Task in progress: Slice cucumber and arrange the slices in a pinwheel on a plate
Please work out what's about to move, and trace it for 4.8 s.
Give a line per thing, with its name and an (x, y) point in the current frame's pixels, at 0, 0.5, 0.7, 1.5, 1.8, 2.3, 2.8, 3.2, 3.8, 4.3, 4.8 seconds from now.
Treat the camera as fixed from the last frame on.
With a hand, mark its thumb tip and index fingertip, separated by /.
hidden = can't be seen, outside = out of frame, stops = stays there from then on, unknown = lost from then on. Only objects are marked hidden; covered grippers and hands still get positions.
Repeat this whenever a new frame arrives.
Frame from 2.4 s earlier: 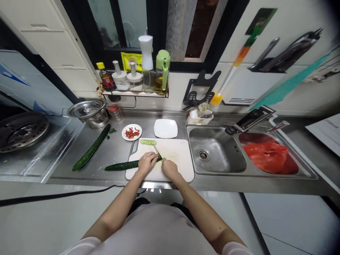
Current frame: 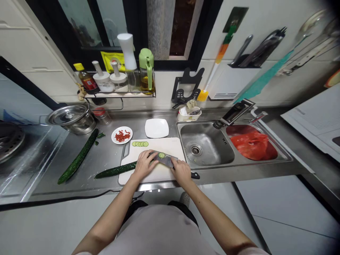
thin cucumber slice: (161, 155) (161, 157) (162, 158) (159, 151) (150, 145) (149, 143) stops
left hand: (157, 161)/(158, 153) (161, 162)/(161, 159) (161, 161)/(162, 160) (159, 150)/(160, 150) (151, 145)/(150, 145) (148, 141)/(147, 142) (147, 144)/(148, 142) (146, 145)/(146, 142) (140, 147)/(140, 145) (149, 155)/(149, 154) (151, 157)/(151, 156)

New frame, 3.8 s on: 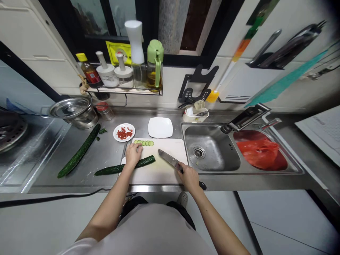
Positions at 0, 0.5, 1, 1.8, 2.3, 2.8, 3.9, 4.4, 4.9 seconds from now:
kitchen knife with black handle: (175, 163) (172, 162) (172, 161) (160, 162) (159, 162) (159, 162) (161, 167) (157, 162) (160, 167)
left hand: (142, 147)/(142, 144) (150, 156)/(151, 155) (152, 159)/(153, 157) stops
right hand: (180, 170)/(179, 165) (176, 167)/(175, 164) (175, 165)/(175, 165) (163, 167)/(163, 167) (162, 168)/(162, 167) (162, 168)/(162, 168) (166, 174)/(164, 173) (162, 169)/(161, 167) (166, 174)/(163, 173)

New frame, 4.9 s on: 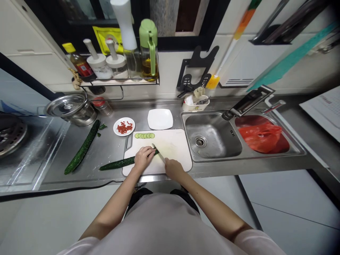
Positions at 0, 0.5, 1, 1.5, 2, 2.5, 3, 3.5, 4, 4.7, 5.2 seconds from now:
kitchen knife with black handle: (162, 158) (159, 153) (162, 158) (161, 156) (158, 154) (163, 160) (160, 155) (159, 153) (161, 155) (166, 153) (170, 151)
left hand: (154, 152)/(156, 150) (154, 152)/(156, 150) (154, 151)/(155, 150) (154, 151)/(155, 150) (154, 151)/(155, 150) (154, 151)/(155, 150) (153, 151)/(155, 150) (154, 151)/(155, 150) (154, 151)/(155, 150) (152, 150)/(153, 149) (150, 145)/(149, 141)
right hand: (168, 164)/(166, 163) (163, 159)/(161, 158) (168, 164)/(165, 163) (165, 162)/(164, 161) (163, 159)/(162, 158) (168, 166)/(167, 165) (165, 161)/(164, 160) (163, 159)/(162, 158) (166, 161)/(164, 160) (172, 158)/(170, 157) (174, 157)/(174, 147)

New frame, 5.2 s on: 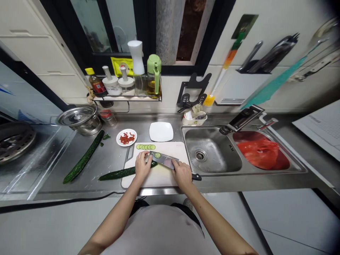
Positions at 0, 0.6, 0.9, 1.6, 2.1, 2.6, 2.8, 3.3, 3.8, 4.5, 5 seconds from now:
kitchen knife with black handle: (169, 163) (172, 165) (173, 165) (175, 164) (174, 164) (175, 164) (173, 163) (172, 163) (165, 163) (161, 165) (160, 165)
thin cucumber slice: (157, 155) (158, 155) (159, 155) (156, 147) stops
left hand: (151, 156)/(150, 152) (157, 158)/(155, 154) (157, 156)/(156, 154) (153, 147)/(154, 145) (154, 147)/(154, 146) (150, 149)/(150, 149) (148, 153)/(148, 153) (148, 160)/(149, 160) (153, 163)/(155, 161) stops
right hand: (174, 169)/(173, 159) (176, 170)/(174, 161) (177, 172)/(175, 162) (182, 172)/(180, 163) (181, 171)/(179, 163) (182, 171)/(180, 163) (180, 170)/(178, 163) (177, 168)/(176, 164) (168, 168)/(168, 167) (165, 170)/(164, 169) (165, 172)/(164, 171)

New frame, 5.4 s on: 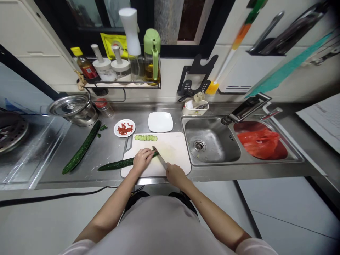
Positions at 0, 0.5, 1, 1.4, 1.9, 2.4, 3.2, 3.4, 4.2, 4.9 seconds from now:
kitchen knife with black handle: (163, 161) (159, 157) (163, 161) (160, 159) (160, 158) (159, 157) (160, 158) (157, 155) (162, 161) (168, 157)
right hand: (169, 170)/(167, 169) (164, 163)/(162, 162) (169, 171)/(167, 170) (165, 166)/(163, 165) (165, 164)/(163, 164) (165, 163)/(163, 163) (165, 164)/(164, 164) (163, 162)/(161, 161) (167, 168)/(166, 167) (172, 164)/(172, 159)

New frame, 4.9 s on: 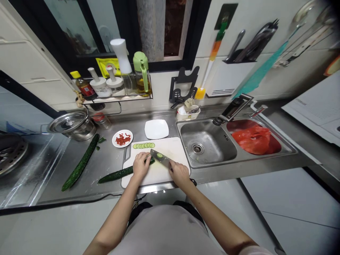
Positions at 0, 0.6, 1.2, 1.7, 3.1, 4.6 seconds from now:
kitchen knife with black handle: (166, 162) (168, 163) (173, 159) (178, 159) stops
cucumber with a cut end: (126, 171) (127, 171) (127, 171) (127, 171) (124, 167) (106, 169)
thin cucumber slice: (159, 155) (159, 157) (153, 150) (155, 145) stops
left hand: (150, 156)/(151, 154) (158, 163)/(159, 158) (151, 149)/(151, 150) (151, 143)/(152, 144) (135, 165)/(135, 158) (119, 165)/(116, 157)
right hand: (170, 168)/(171, 163) (171, 170)/(171, 159) (176, 166)/(178, 160) (180, 165)/(182, 162) (176, 162)/(179, 159) (177, 162)/(181, 157)

